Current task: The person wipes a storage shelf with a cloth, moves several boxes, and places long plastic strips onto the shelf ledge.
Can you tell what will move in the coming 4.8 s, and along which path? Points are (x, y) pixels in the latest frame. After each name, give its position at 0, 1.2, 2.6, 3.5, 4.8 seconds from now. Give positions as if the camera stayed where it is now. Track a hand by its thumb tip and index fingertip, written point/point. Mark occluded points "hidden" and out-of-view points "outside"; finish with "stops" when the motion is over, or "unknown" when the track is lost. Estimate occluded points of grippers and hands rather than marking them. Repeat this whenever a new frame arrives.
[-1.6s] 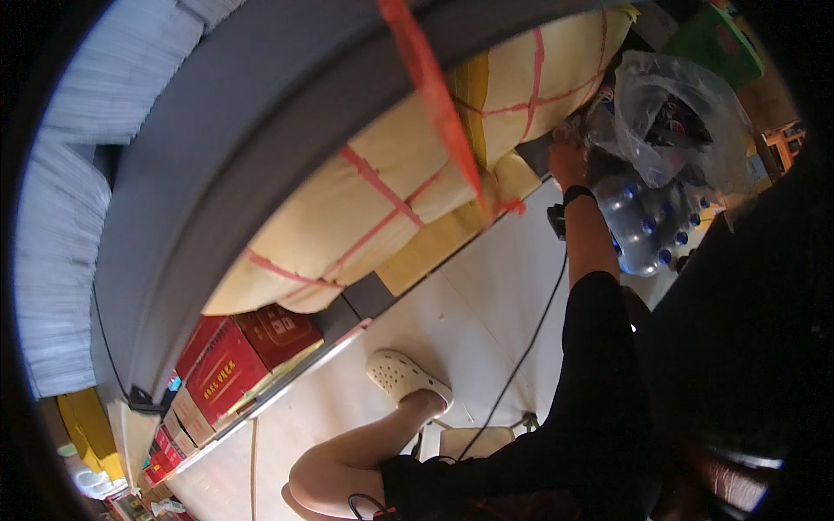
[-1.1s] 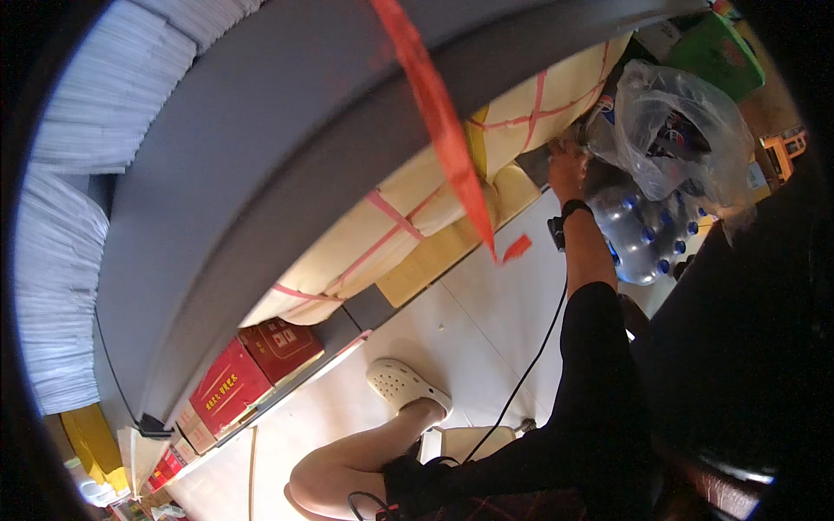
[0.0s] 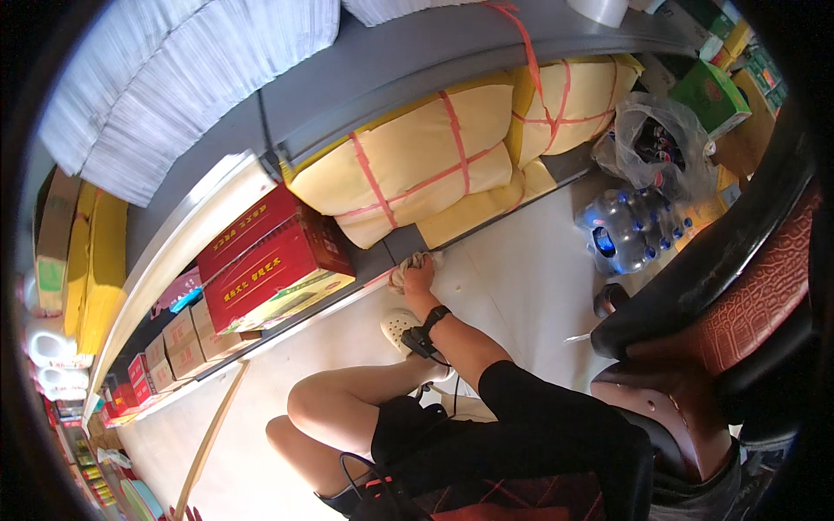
dirty beige cloth: (410, 271) (466, 261) (535, 284) stops
long cream plastic strip: (211, 436) (211, 436) (289, 379) (362, 291) (392, 277)
left hand: (172, 515)/(171, 510) (186, 519)/(177, 515) outside (231, 465)/(218, 442) (248, 466)/(237, 438)
right hand: (413, 263)/(423, 249) (458, 294)/(447, 275) (381, 350)/(365, 332) (434, 300)/(420, 277) (468, 255)/(460, 251)

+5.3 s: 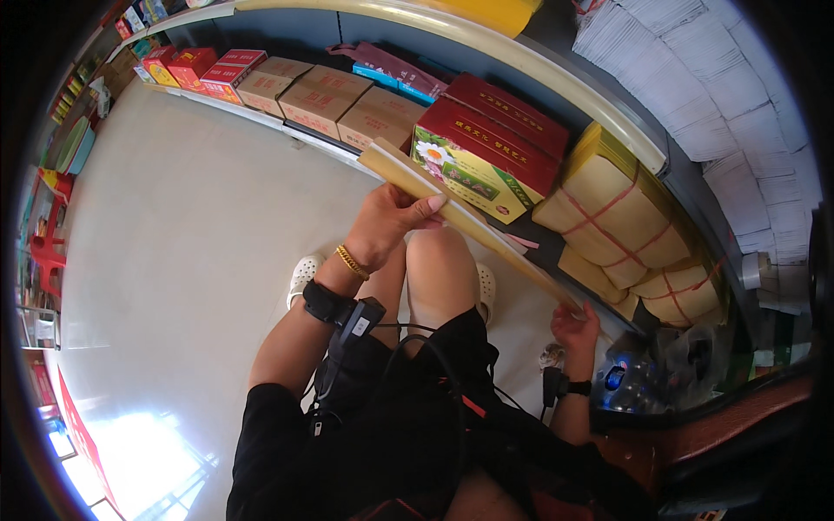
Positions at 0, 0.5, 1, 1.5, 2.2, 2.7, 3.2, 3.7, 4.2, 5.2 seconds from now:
long cream plastic strip: (493, 238) (505, 231) (667, 246) (668, 317) (593, 243) (572, 247) (565, 252) (571, 254) (571, 249) (571, 270)
left hand: (437, 195)/(439, 193) (494, 198)/(486, 191) (590, 271)/(599, 257) (517, 250)/(521, 244) (456, 212)/(472, 196) (469, 232)/(505, 215) (477, 232)/(503, 226) (477, 230)/(498, 223) (491, 232)/(511, 205) (521, 243)/(538, 226)
right hand: (587, 302)/(568, 300) (550, 303)/(577, 272) (627, 266)/(635, 249) (703, 320)/(705, 308) (694, 272)/(692, 257) (680, 288)/(681, 278) (670, 299)/(673, 285) (655, 302)/(664, 285) (667, 317)/(683, 304) (613, 309)/(616, 302)

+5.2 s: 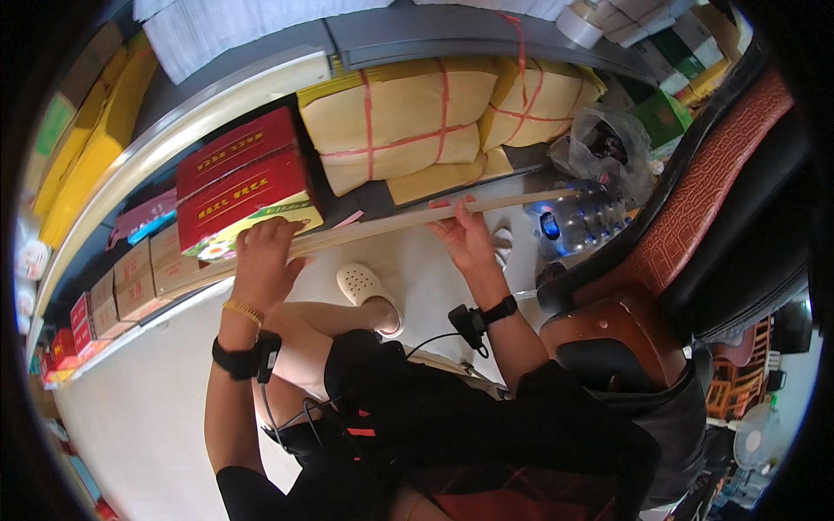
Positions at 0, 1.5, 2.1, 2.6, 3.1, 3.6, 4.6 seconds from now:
long cream plastic strip: (378, 227) (411, 217) (417, 223) (419, 226) (422, 225) (417, 228) (435, 222)
clear plastic bag with dark soda bottles: (609, 147) (609, 147) (617, 147) (615, 163) (620, 181) (609, 176) (609, 176)
left hand: (305, 266)/(302, 238) (278, 266)/(277, 265) (277, 276)/(278, 271) (279, 279)/(280, 276) (281, 276)/(283, 274) (277, 283)/(278, 280) (284, 270)/(289, 267)
right hand: (462, 205)/(463, 193) (482, 179)/(479, 185) (589, 167)/(592, 148) (595, 199)/(604, 200) (597, 230)/(604, 233) (545, 174)/(551, 164) (585, 169)/(598, 160)

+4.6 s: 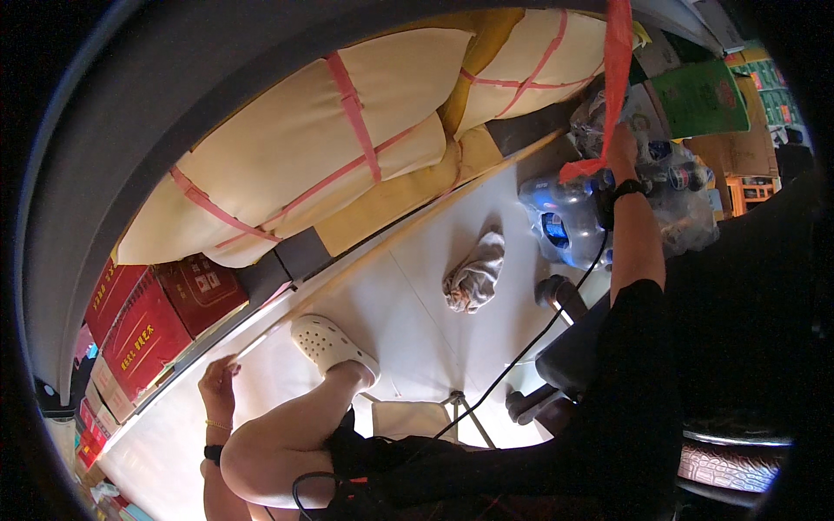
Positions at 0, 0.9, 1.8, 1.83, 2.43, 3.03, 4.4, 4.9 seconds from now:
dirty beige cloth: (474, 274) (474, 274) (474, 274) (474, 274) (474, 274) (473, 262) (508, 332) (379, 247)
long cream plastic strip: (397, 234) (398, 225) (398, 220) (399, 221) (414, 209) stops
left hand: (229, 367)/(232, 359) (275, 299)/(272, 295) (259, 343)/(262, 334) (257, 354)/(260, 345) (200, 462)/(200, 454) (242, 507)/(240, 503) (258, 520)/(253, 512) (259, 519)/(258, 512)
right hand: (604, 135)/(623, 122) (410, 212)/(407, 224) (388, 216)/(400, 208) (387, 219)/(401, 207) (386, 231)/(414, 211) (447, 263)/(461, 248) (480, 291)/(495, 290) (383, 259)/(369, 244)

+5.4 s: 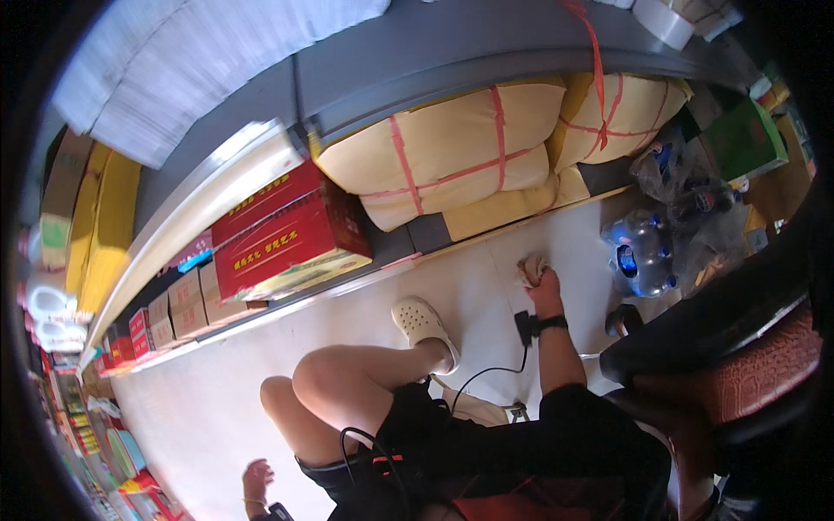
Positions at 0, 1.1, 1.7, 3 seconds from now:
dirty beige cloth: (533, 268) (195, 448) (172, 405) outside
left hand: (264, 467)/(264, 462) (219, 413)/(209, 385) (172, 405)/(176, 398) outside
right hand: (536, 264)/(529, 260) (215, 418)/(211, 394) (218, 357)/(224, 354) (142, 425)/(145, 416)

